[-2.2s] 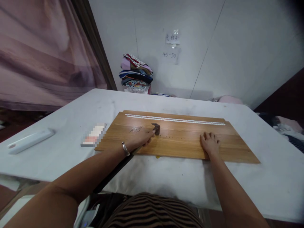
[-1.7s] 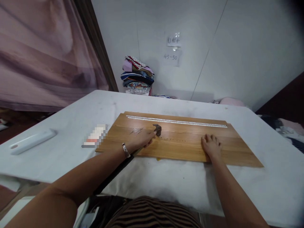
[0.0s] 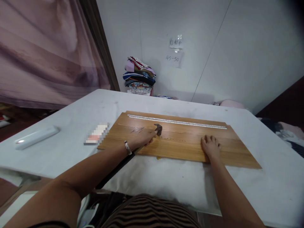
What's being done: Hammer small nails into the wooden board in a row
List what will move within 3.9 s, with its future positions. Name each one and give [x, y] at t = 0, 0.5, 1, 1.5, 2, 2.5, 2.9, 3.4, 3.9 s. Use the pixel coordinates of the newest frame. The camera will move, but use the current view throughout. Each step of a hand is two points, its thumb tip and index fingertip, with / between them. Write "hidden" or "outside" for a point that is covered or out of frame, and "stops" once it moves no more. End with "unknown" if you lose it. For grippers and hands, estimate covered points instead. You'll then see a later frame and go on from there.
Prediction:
claw hammer with yellow and black handle: [131, 157] [132, 157] [131, 157] [130, 157] [131, 157] [131, 157] [131, 157] [135, 145] [171, 145]
left hand: [158, 131]/[155, 138] [158, 132]/[155, 138] [158, 132]/[155, 139] [158, 130]/[156, 138] [159, 130]/[156, 138] [160, 132]/[156, 139] [159, 131]/[156, 139] [155, 116]/[154, 122] unknown
right hand: [204, 138]/[205, 137] [204, 138]/[205, 137] [203, 138]/[205, 137] [204, 139]/[205, 138] [204, 139]/[205, 138] [203, 138]/[205, 137] [203, 139]/[205, 137] [205, 138]/[205, 136] [167, 132]/[165, 134]

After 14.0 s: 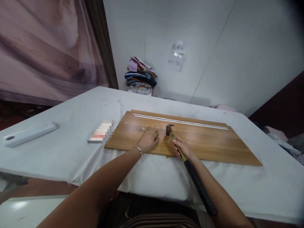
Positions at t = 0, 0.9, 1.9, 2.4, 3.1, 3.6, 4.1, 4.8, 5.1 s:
left hand: [158, 138]/[159, 138] [158, 138]/[160, 137] [158, 138]/[160, 137] [158, 138]/[158, 140] [158, 139]/[155, 143] stops
right hand: [171, 140]/[171, 140] [171, 140]/[174, 141] [172, 140]/[174, 140] [172, 140]/[174, 141] [171, 140]/[174, 141] [171, 139]/[173, 140] [172, 140]/[175, 142] [171, 140]/[176, 146] [170, 141]/[175, 146]

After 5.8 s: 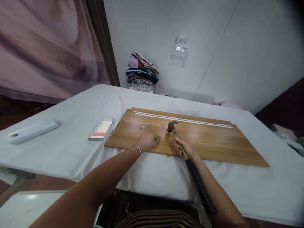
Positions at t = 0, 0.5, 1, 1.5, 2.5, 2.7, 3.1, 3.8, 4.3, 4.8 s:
left hand: [158, 138]/[155, 141] [158, 137]/[154, 142] [151, 131]/[149, 135] [138, 129]/[138, 130] [142, 132]/[143, 133] [141, 132]/[143, 133] [143, 130]/[141, 131] [139, 133]/[141, 134] [141, 136]/[143, 137] [144, 135]/[146, 137]

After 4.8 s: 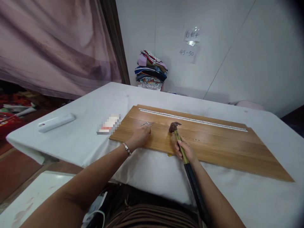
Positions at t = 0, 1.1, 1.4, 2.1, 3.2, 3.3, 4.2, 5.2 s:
left hand: [147, 133]/[149, 134] [152, 134]/[154, 136] stops

